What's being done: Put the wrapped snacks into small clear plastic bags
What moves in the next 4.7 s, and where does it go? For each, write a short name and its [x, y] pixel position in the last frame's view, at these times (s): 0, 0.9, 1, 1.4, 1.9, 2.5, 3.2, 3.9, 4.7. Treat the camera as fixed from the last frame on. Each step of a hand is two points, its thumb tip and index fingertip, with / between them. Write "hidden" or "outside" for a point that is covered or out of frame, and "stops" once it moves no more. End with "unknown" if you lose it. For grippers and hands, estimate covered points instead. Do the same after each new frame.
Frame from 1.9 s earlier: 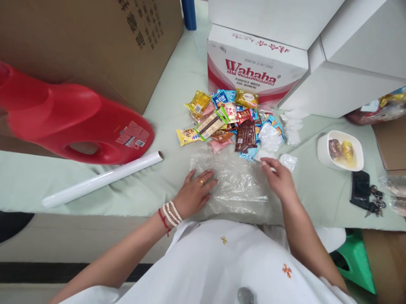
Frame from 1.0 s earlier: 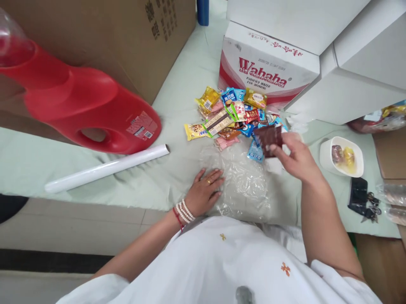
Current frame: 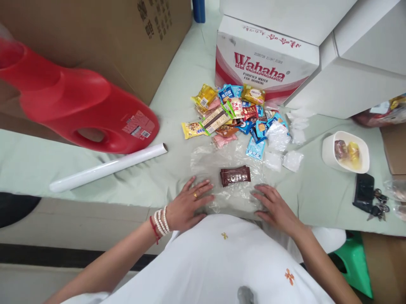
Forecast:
dark brown snack packet: [235, 176] [234, 179] [234, 178] [234, 184] [223, 183] [224, 180] [228, 182] [228, 182] [223, 180]
clear plastic bag: [232, 181] [231, 180] [229, 182] [228, 185] [227, 182] [227, 180] [227, 181] [224, 172] [219, 178]
left hand: [203, 210]/[214, 199] [196, 206]/[199, 211] [196, 196]/[197, 204] [199, 192]/[203, 184] [198, 193]/[204, 182] [197, 192]/[202, 183] [189, 210]/[202, 198] [196, 158]/[197, 154] [185, 164]/[189, 159]
right hand: [257, 211]/[251, 197] [240, 170]/[240, 169] [238, 178]/[236, 171] [238, 189]/[238, 181] [227, 183]/[227, 180] [223, 188]/[218, 177] [243, 218]/[237, 198] [250, 164]/[249, 155] [231, 191]/[217, 184]

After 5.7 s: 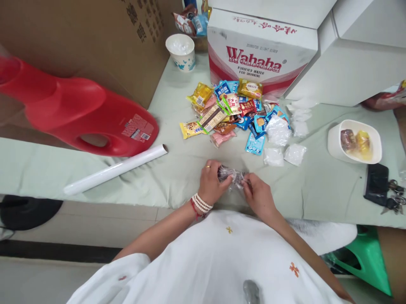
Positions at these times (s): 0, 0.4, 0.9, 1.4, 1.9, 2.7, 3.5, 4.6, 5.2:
dark brown snack packet: [231, 176] [242, 171] [365, 144] [365, 139] [365, 134] [371, 128] stops
clear plastic bag: [232, 177] [242, 173] [364, 144] [365, 139] [365, 135] hidden hidden hidden hidden
clear plastic bag: [273, 156] [273, 156] [273, 156] [273, 156] [273, 156] [273, 163] [257, 163] [243, 163] [233, 163]
left hand: [230, 174]/[223, 169] [244, 189]/[250, 179] [203, 187]/[207, 180] [190, 171]/[196, 168] [191, 160]/[195, 159] [255, 164]/[253, 163] [251, 169]/[244, 170] [243, 179]/[246, 170] [240, 172]/[239, 178]
right hand: [244, 181]/[241, 181] [250, 174]/[242, 171] [372, 147]/[376, 138] unknown

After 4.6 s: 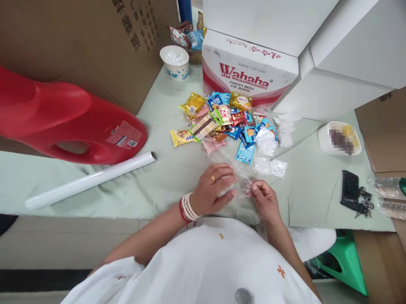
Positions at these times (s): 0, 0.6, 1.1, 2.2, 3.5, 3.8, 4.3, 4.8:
clear plastic bag: [233, 173] [224, 173] [223, 170] [224, 167] [226, 172] [234, 175] [224, 181] [229, 185]
left hand: [234, 190]/[237, 180] [231, 182]/[230, 187] [225, 175]/[224, 182] [236, 185]/[234, 190] [221, 187]/[213, 164] [216, 159]/[215, 168] [204, 173]/[207, 179] [228, 170]/[223, 163]
right hand: [253, 186]/[251, 189] [252, 190]/[247, 190] [237, 188]/[239, 193] [242, 188]/[244, 189] [244, 182]/[243, 183] [256, 192]/[254, 193] [244, 167]/[243, 170] [242, 174]/[240, 177]

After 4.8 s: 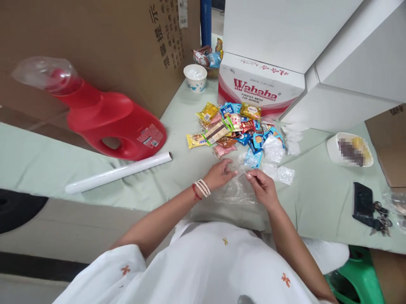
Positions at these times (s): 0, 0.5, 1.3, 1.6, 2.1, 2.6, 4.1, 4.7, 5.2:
clear plastic bag: [236, 186] [239, 188] [237, 188] [237, 188] [234, 186] [234, 185] [233, 189] [234, 177] [230, 172]
blue biscuit packet: [273, 134] [273, 134] [273, 134] [273, 134] [273, 134] [278, 131] [231, 183] stops
bunch of folded plastic bags: [274, 149] [274, 149] [288, 161] stops
left hand: [236, 171]/[231, 165] [207, 161]/[206, 163] [218, 192]/[224, 180] [216, 191]/[223, 183] [215, 190]/[222, 184] [215, 190]/[222, 184] [207, 200]/[209, 198] [211, 177]/[213, 175] [213, 169]/[207, 149]
right hand: [249, 175]/[247, 178] [267, 187]/[265, 193] [286, 155]/[286, 151] [281, 144]/[286, 140] [278, 142]/[279, 139] [278, 138]/[280, 134] [255, 205]/[250, 205] [241, 171]/[228, 168] [232, 165]/[231, 159]

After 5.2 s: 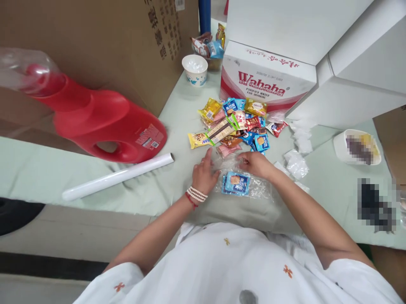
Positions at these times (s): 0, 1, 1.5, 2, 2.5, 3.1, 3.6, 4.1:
clear plastic bag: [239, 177] [250, 186] [250, 181] [367, 157] [365, 141] [370, 145] stops
blue biscuit packet: [236, 183] [241, 184] [243, 179] [365, 157] [365, 141] [370, 145] stops
clear plastic bag: [302, 188] [302, 188] [302, 188] [302, 188] [302, 188] [287, 195] [258, 188] [251, 181]
left hand: [218, 170]/[211, 149] [235, 181]/[237, 180] [242, 184]/[242, 178] [242, 197]/[245, 182] [222, 196]/[222, 189] [269, 192]/[265, 191] [256, 188]/[254, 192] [242, 186]/[240, 179]
right hand: [237, 166]/[236, 160] [249, 192]/[242, 181] [247, 184]/[242, 178] [363, 162]/[375, 159] [375, 137]/[371, 143] [293, 201]/[286, 198] [260, 190]/[259, 190] [264, 191]/[262, 191]

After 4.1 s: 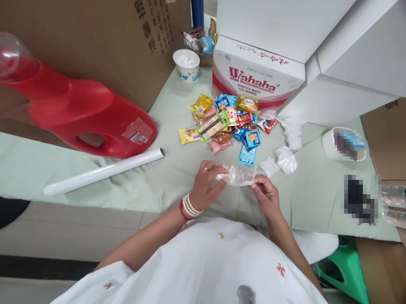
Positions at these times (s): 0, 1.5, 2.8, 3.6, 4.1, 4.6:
clear plastic bag: [239, 176] [245, 182] [241, 184] [246, 192] [242, 168] [258, 150]
left hand: [230, 180]/[228, 174] [230, 176]/[223, 178] [229, 168]/[223, 166] [251, 172]/[248, 174] [231, 151]/[225, 154] [245, 151]/[238, 152]
right hand: [252, 185]/[250, 185] [260, 180]/[263, 185] [254, 171]/[253, 169] [254, 170]/[253, 171] [263, 165]/[261, 169] [267, 177]/[265, 175]

